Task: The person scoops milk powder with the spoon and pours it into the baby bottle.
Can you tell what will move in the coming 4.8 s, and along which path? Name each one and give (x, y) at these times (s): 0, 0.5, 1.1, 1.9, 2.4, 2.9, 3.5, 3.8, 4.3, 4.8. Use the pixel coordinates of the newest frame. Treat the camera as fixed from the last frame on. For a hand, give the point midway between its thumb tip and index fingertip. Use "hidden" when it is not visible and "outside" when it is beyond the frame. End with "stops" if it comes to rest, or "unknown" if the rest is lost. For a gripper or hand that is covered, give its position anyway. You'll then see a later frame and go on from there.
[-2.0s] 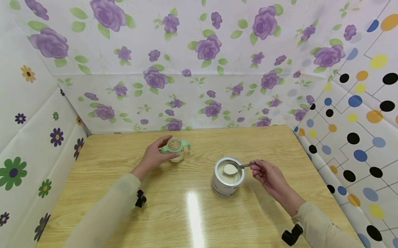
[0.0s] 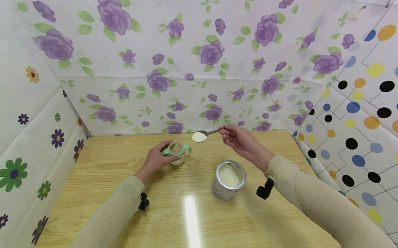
dark brown spoon: (208, 133) (192, 131) (186, 135) (182, 141) (182, 142) (183, 144) (183, 142) (183, 137) (186, 134) (208, 131)
right hand: (220, 126) (202, 122) (193, 125) (184, 133) (183, 136) (183, 140) (183, 137) (185, 132) (193, 126) (217, 124)

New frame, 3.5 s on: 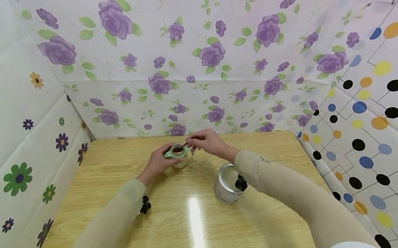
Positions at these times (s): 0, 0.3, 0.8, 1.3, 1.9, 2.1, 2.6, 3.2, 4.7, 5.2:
dark brown spoon: (185, 145) (185, 140) (188, 137) (210, 133) (241, 151) (244, 159) (244, 166) (244, 167) (247, 171) (246, 181)
left hand: (179, 151) (179, 150) (179, 151) (178, 151) (179, 152) (179, 152) (179, 148) (195, 148) (226, 176) unknown
right hand: (185, 139) (187, 134) (194, 129) (219, 126) (248, 143) (251, 151) (250, 158) (248, 160) (247, 167) (246, 173)

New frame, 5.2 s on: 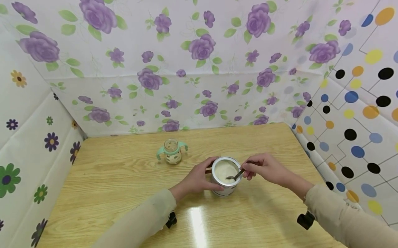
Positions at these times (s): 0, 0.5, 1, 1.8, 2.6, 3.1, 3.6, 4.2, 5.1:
dark brown spoon: (238, 175) (236, 174) (240, 168) stops
right hand: (239, 167) (238, 166) (246, 162) stops

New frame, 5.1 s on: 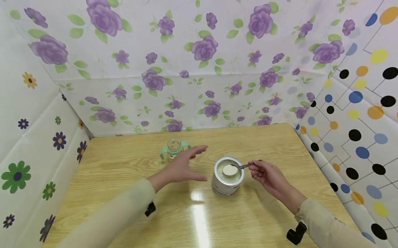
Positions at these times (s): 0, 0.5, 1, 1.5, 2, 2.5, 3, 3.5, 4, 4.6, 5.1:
dark brown spoon: (241, 167) (241, 167) (241, 167) (241, 167) (241, 167) (242, 162) (227, 136) (199, 127) (188, 129) (183, 134) (181, 136)
left hand: (205, 161) (185, 149) (174, 145) stops
right hand: (249, 161) (248, 162) (248, 162) (249, 162) (248, 161) (250, 156) (235, 130) (209, 120) (196, 122) (189, 126) (184, 128)

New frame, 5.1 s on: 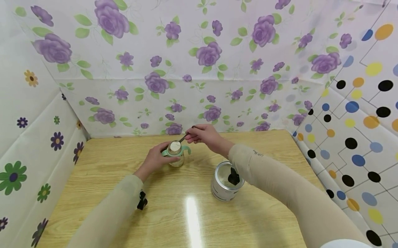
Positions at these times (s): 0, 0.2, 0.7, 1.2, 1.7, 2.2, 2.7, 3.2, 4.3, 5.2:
dark brown spoon: (183, 139) (181, 140) (181, 143) (181, 145) (182, 145) (182, 145) (182, 143) (189, 136) (237, 140) (248, 164)
left hand: (176, 150) (176, 150) (176, 150) (176, 150) (177, 150) (177, 149) (176, 150) (177, 149) (204, 149) (220, 172)
right hand: (186, 131) (182, 133) (180, 138) (181, 141) (181, 143) (182, 142) (182, 140) (195, 129) (245, 135) (255, 158)

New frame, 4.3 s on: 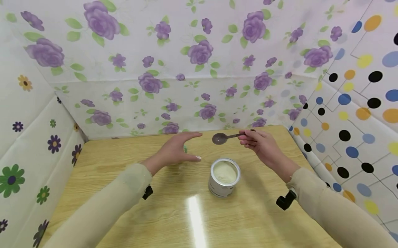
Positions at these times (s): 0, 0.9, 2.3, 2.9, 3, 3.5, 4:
dark brown spoon: (231, 136) (242, 160) (233, 177) (234, 173) (234, 173) (237, 168) (237, 170)
left hand: (199, 146) (215, 168) (220, 173) stops
right hand: (239, 132) (249, 154) (234, 173) (239, 168) (241, 168) (245, 165) (245, 166)

